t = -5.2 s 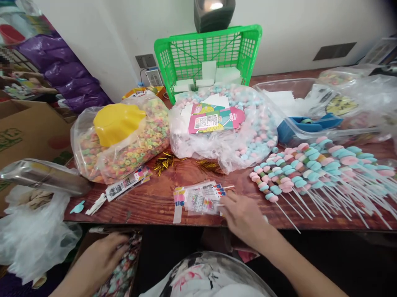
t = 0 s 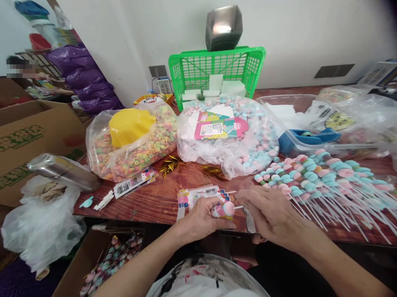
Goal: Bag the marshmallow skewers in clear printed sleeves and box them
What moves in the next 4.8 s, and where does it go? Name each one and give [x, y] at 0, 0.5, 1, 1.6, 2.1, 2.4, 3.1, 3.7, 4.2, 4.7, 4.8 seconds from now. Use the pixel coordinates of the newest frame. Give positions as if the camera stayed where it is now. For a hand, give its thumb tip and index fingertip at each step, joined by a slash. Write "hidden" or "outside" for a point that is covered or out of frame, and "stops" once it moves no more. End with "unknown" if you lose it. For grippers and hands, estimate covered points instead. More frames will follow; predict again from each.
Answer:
pastel marshmallow skewer: [221, 211] [215, 223] [217, 212] [201, 241] [186, 253] [186, 240] [185, 215] [220, 232] [233, 239] [219, 222] [216, 219]
clear printed sleeve: [218, 212] [215, 223] [217, 212] [201, 241] [186, 253] [185, 239] [185, 215] [220, 232] hidden hidden hidden
gold twist tie: hidden hidden hidden hidden hidden hidden [198, 189] [233, 207] [237, 237] [218, 211] [218, 211]
left hand: [238, 228]/[234, 218] [226, 209]/[229, 214] [222, 195]/[225, 202] [220, 219]/[214, 231] [211, 242]/[203, 253] [195, 217]/[198, 224] [193, 193]/[197, 196] [234, 217]/[233, 221] [231, 239]/[235, 249] [221, 215]/[222, 228] [221, 217]/[220, 228]
right hand: [251, 206]/[236, 202] [235, 203]/[221, 199] [227, 203]/[223, 206] [228, 216]/[213, 212] [218, 232]/[215, 237] [205, 203]/[212, 217] [206, 188]/[200, 190] [236, 206]/[234, 206] [234, 229]/[232, 232] [231, 214]/[220, 212] [228, 217]/[216, 212]

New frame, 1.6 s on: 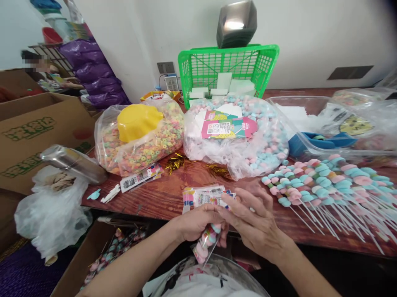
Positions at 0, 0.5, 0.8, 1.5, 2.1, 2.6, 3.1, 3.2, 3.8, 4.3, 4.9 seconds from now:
pastel marshmallow skewer: [208, 240] [192, 251] [191, 238] [191, 213] [227, 232] [240, 240] [225, 221] [222, 218] [218, 225] [205, 254] [202, 258]
clear printed sleeve: [208, 240] [192, 251] [191, 238] [191, 213] [227, 232] hidden hidden hidden [218, 225] [205, 254] [202, 258]
gold twist tie: hidden hidden hidden [204, 187] [240, 207] [243, 238] [224, 211] [224, 211] [230, 214] [230, 250] [228, 275]
left hand: [228, 219]/[221, 231] [219, 241]/[209, 253] [201, 215]/[203, 223] [200, 192]/[203, 195] [242, 218]/[240, 221] [238, 240]/[242, 250] [227, 215]/[227, 227] [226, 217]/[225, 228] [229, 214]/[224, 223] [236, 257]/[224, 256] [221, 271]/[227, 275]
right hand: [236, 216]/[220, 211] [224, 232]/[220, 236] [210, 201]/[217, 216] [212, 187]/[206, 189] [243, 206]/[241, 207] [241, 230]/[238, 233] [238, 214]/[226, 212] [235, 217]/[222, 212] [232, 220]/[234, 217] [243, 248]/[231, 255] [231, 266]/[224, 270]

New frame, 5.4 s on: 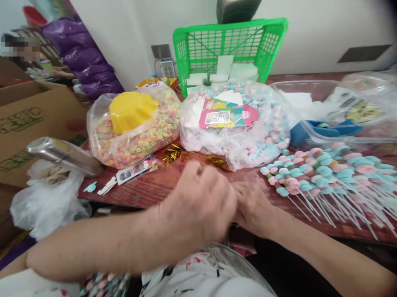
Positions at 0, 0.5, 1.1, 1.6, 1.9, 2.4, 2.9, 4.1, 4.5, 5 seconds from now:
pastel marshmallow skewer: [211, 204] [220, 174] [180, 233] [118, 248] hidden hidden hidden hidden hidden hidden
clear printed sleeve: [211, 204] [220, 174] [180, 233] [118, 248] hidden hidden hidden hidden hidden hidden
gold twist tie: [220, 222] [218, 193] [198, 203] hidden hidden hidden hidden hidden hidden hidden
pastel marshmallow skewer: hidden hidden [275, 184] [275, 184] [275, 184] [274, 185] [257, 186] hidden [241, 188] [231, 199]
left hand: [222, 205]/[226, 200] [214, 191]/[218, 171] [193, 213]/[193, 187] [129, 249]/[133, 237] [212, 208]/[221, 203] [211, 201]/[216, 201] [206, 196]/[211, 197] [204, 190]/[206, 194] [205, 188]/[207, 191] [207, 192]/[210, 195]
right hand: [229, 199]/[227, 206] [219, 199]/[220, 207] [202, 204]/[203, 214] [234, 212]/[231, 214] [294, 201]/[294, 197] [300, 198]/[301, 199] [283, 205]/[279, 202] unknown

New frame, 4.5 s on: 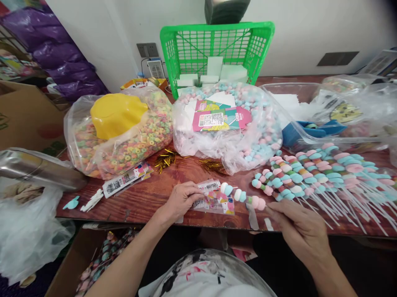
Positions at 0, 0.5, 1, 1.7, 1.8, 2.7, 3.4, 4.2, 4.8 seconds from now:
pastel marshmallow skewer: [243, 196] [233, 208] [225, 206] [233, 218] [234, 222] [234, 232] [228, 212] [215, 244] [194, 234]
clear printed sleeve: [211, 203] [211, 210] [211, 209] [225, 230] [227, 237] [229, 246] [239, 229] [229, 278] [186, 245]
left hand: [204, 195]/[206, 198] [206, 200]/[209, 203] [212, 207]/[215, 192] [232, 251]/[222, 230] [239, 261]/[228, 237] [252, 262]/[248, 238] [236, 201]/[236, 210] [232, 217]/[221, 230] [215, 236]/[210, 242]
right hand: [274, 212]/[269, 210] [260, 210]/[258, 217] [259, 216]/[246, 212] [262, 219]/[253, 215] [264, 223]/[254, 220] [252, 229]/[243, 232] [245, 208]/[239, 204] [240, 210]/[231, 207] [217, 228]/[222, 240]

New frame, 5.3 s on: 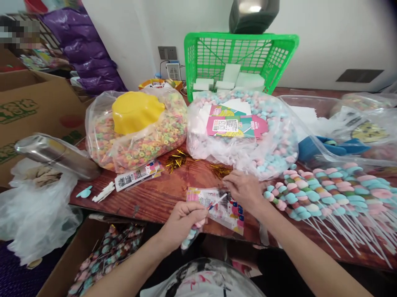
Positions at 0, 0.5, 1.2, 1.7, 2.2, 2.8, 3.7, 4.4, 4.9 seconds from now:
pastel marshmallow skewer: [194, 231] [181, 224] [205, 221] [209, 219] [225, 214] [225, 275] [249, 182] [211, 267] hidden
clear printed sleeve: [194, 231] [181, 224] [205, 221] [209, 219] [225, 214] [225, 275] [249, 182] [211, 267] hidden
gold twist tie: hidden hidden [219, 197] [223, 200] [234, 206] [257, 271] [252, 193] hidden hidden
left hand: [209, 211]/[206, 226] [190, 201]/[190, 208] [221, 200]/[212, 214] [224, 206]/[218, 215] [235, 211]/[229, 223] outside/[257, 295] [241, 206]/[251, 186] [215, 224]/[210, 196] unknown
right hand: [224, 182]/[223, 186] [217, 179]/[216, 183] [229, 204]/[217, 202] [235, 206]/[218, 199] [236, 213]/[235, 216] outside [255, 181]/[255, 189] [211, 218]/[214, 230] [213, 250]/[211, 256]

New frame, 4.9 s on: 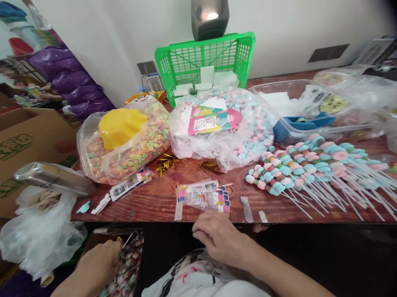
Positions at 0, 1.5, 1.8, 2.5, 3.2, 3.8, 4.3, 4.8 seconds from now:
pastel marshmallow skewer: [264, 185] [248, 197] [246, 194] [240, 188] [221, 193] [229, 194] [232, 203] [229, 208]
clear printed sleeve: [203, 198] [207, 195] [208, 194] [209, 193] [207, 194] [209, 193] [216, 203] [215, 211]
right hand: [194, 232]/[193, 238] [268, 199]/[264, 201] unknown

